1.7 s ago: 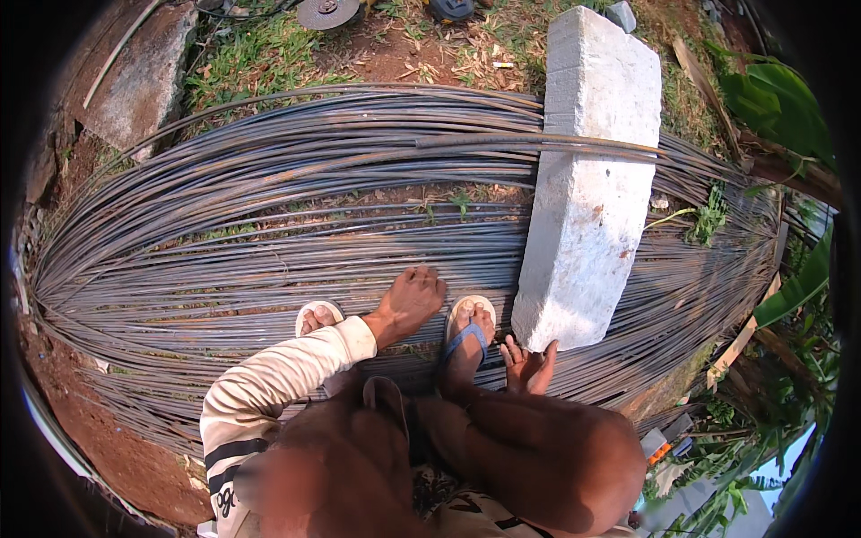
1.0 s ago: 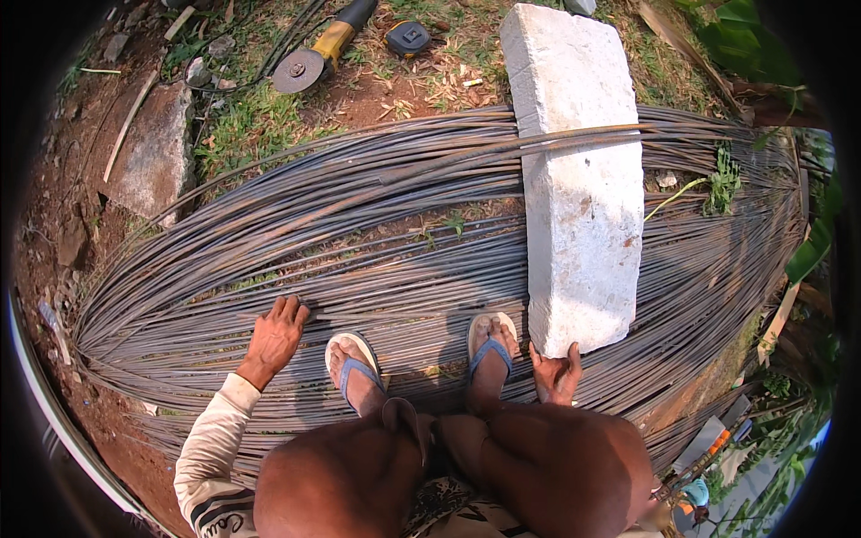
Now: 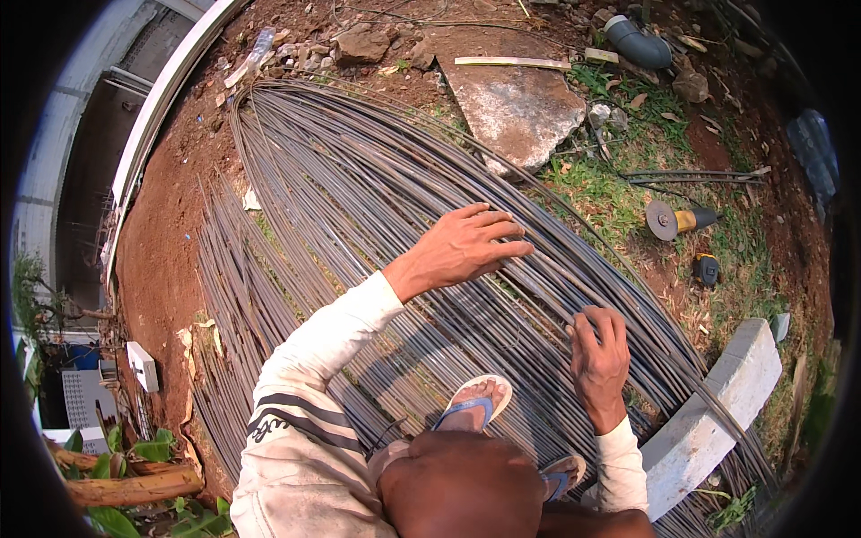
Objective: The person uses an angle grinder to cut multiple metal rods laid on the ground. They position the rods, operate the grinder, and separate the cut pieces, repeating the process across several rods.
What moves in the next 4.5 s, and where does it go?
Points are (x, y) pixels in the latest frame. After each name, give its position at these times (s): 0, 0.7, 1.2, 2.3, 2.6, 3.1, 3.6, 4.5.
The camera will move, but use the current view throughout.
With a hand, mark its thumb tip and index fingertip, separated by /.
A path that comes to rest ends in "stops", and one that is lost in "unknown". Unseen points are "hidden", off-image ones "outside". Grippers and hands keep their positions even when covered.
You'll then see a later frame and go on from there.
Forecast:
short steel rebar rod: (541, 291) (510, 245) (578, 306) (626, 341) (590, 313) (600, 298) (599, 293) (592, 309)
left hand: (501, 269)/(525, 247) (474, 230)/(455, 211) (452, 225)/(430, 197) (535, 275)/(513, 248) (554, 291)/(529, 268) (572, 292)/(537, 266) (577, 284)/(546, 260) (566, 290)/(529, 268)
right hand: (572, 333)/(579, 318) (541, 270)/(544, 258) (689, 444)/(695, 439) (726, 446)/(725, 442) (657, 368)/(672, 351) (656, 336)/(656, 336) (655, 332)/(653, 336) (689, 323)/(691, 312)

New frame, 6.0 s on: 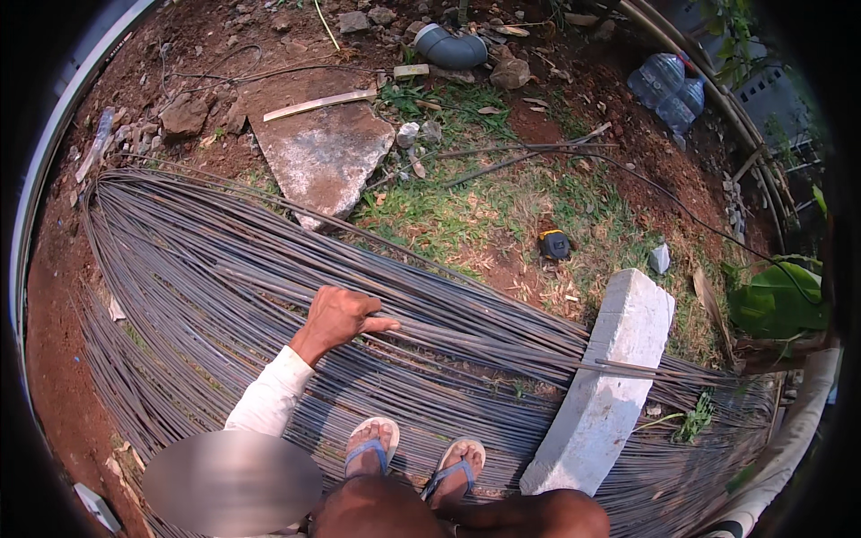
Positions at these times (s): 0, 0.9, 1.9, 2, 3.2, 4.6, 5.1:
yellow angle grinder: hidden (730, 480) (610, 465) (610, 464) (599, 472) (637, 511) (661, 505)
black power cord with white socket: (424, 159) (424, 159) (424, 159) (424, 159) (403, 100) (723, 308) (704, 339)
left hand: (395, 327)/(359, 317) (390, 316)/(355, 306) (390, 303)/(362, 297) (390, 305)/(361, 298) outside/(397, 0) (764, 277)/(757, 265) (705, 275)/(691, 258)
right hand: (763, 326)/(778, 294) (708, 489)/(720, 481) (593, 474)/(598, 454) (592, 473)/(598, 452) (575, 489)/(585, 452) (619, 518)/(634, 497) (644, 503)/(663, 496)

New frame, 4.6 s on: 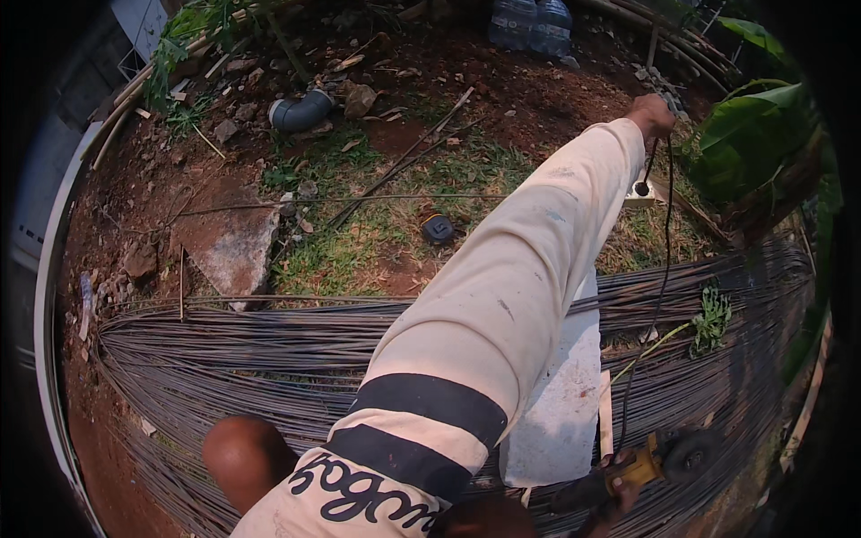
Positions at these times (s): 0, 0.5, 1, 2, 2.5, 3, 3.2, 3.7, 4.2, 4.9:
yellow angle grinder: (635, 468) (673, 450) (537, 346) (548, 394) (561, 401) (585, 394) (587, 403) (593, 401) (609, 386) (594, 387)
short steel rebar rod: hidden hidden hidden hidden hidden hidden (385, 360) (367, 358) (313, 381) (299, 289)
black power cord with white socket: (642, 190) (581, 239) (581, 239) hidden hidden hidden hidden hidden hidden hidden
left hand: (675, 125)/(663, 120) (513, 172)/(511, 165) (430, 413)/(445, 399) (456, 444)/(460, 421) (472, 454)/(478, 423) (466, 454)/(466, 423) (401, 380)/(400, 363) (363, 366)/(372, 353) (357, 378)/(369, 360) (335, 284)/(342, 269)
right hand: (618, 480)/(639, 447) (652, 452)/(683, 433) (522, 352)/(526, 339) (551, 389)/(557, 372) (563, 388)/(568, 376) (575, 385)/(565, 381) (578, 398)/(570, 392) (578, 401)/(578, 391) (578, 420)/(601, 382) (564, 425)/(591, 384)

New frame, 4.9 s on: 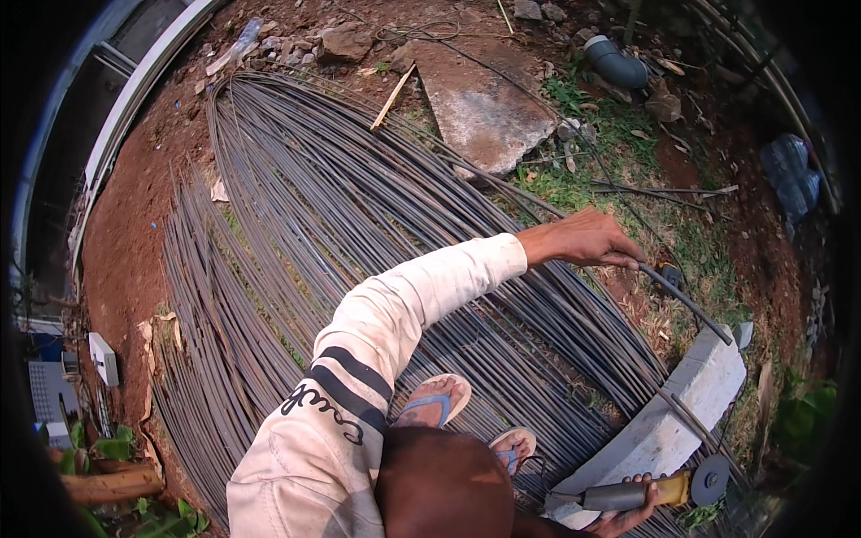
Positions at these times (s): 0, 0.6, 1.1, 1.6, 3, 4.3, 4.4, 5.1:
yellow angle grinder: (662, 491) (665, 493) (670, 504) (667, 491) (660, 487) (647, 446) stops
short steel rebar rod: (592, 237) (656, 128) (563, 226) (543, 266) (546, 288) (559, 321) stops
left hand: (632, 271)/(639, 261) (665, 141)/(657, 138) (579, 240)/(565, 222) (553, 280)/(536, 261) (549, 288)/(527, 275) (523, 290)/(502, 278) stops
right hand: (628, 502)/(656, 486) (630, 502)/(658, 488) (638, 508)/(660, 498) (633, 498)/(658, 486) (636, 488)/(654, 474) (625, 455)/(651, 441) stops

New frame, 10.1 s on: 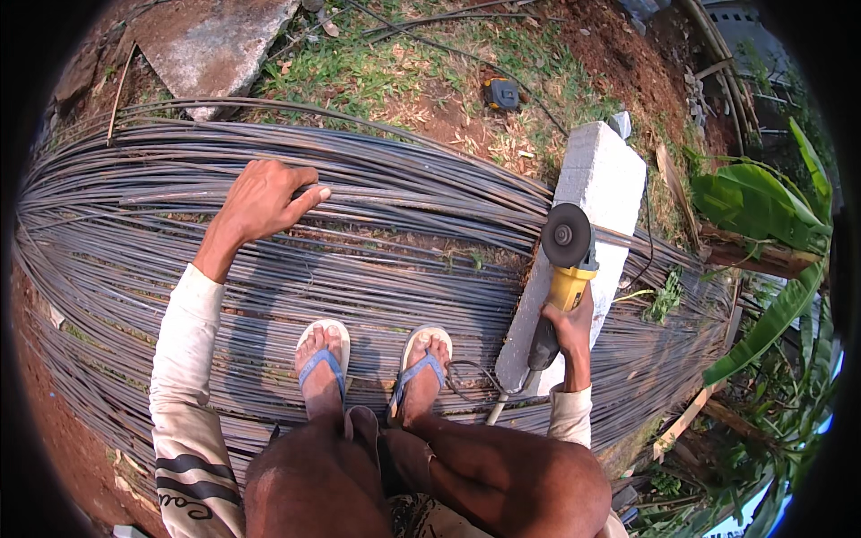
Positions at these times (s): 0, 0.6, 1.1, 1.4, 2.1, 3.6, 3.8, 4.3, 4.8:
short steel rebar rod: (363, 198) (363, 197) (363, 197) (363, 197) (363, 196) (323, 161) stops
left hand: (327, 191)/(294, 193) (328, 192)/(294, 192) (325, 192)/(297, 192) (327, 192)/(296, 191) (327, 191)/(300, 191) (336, 161)/(312, 170) stops

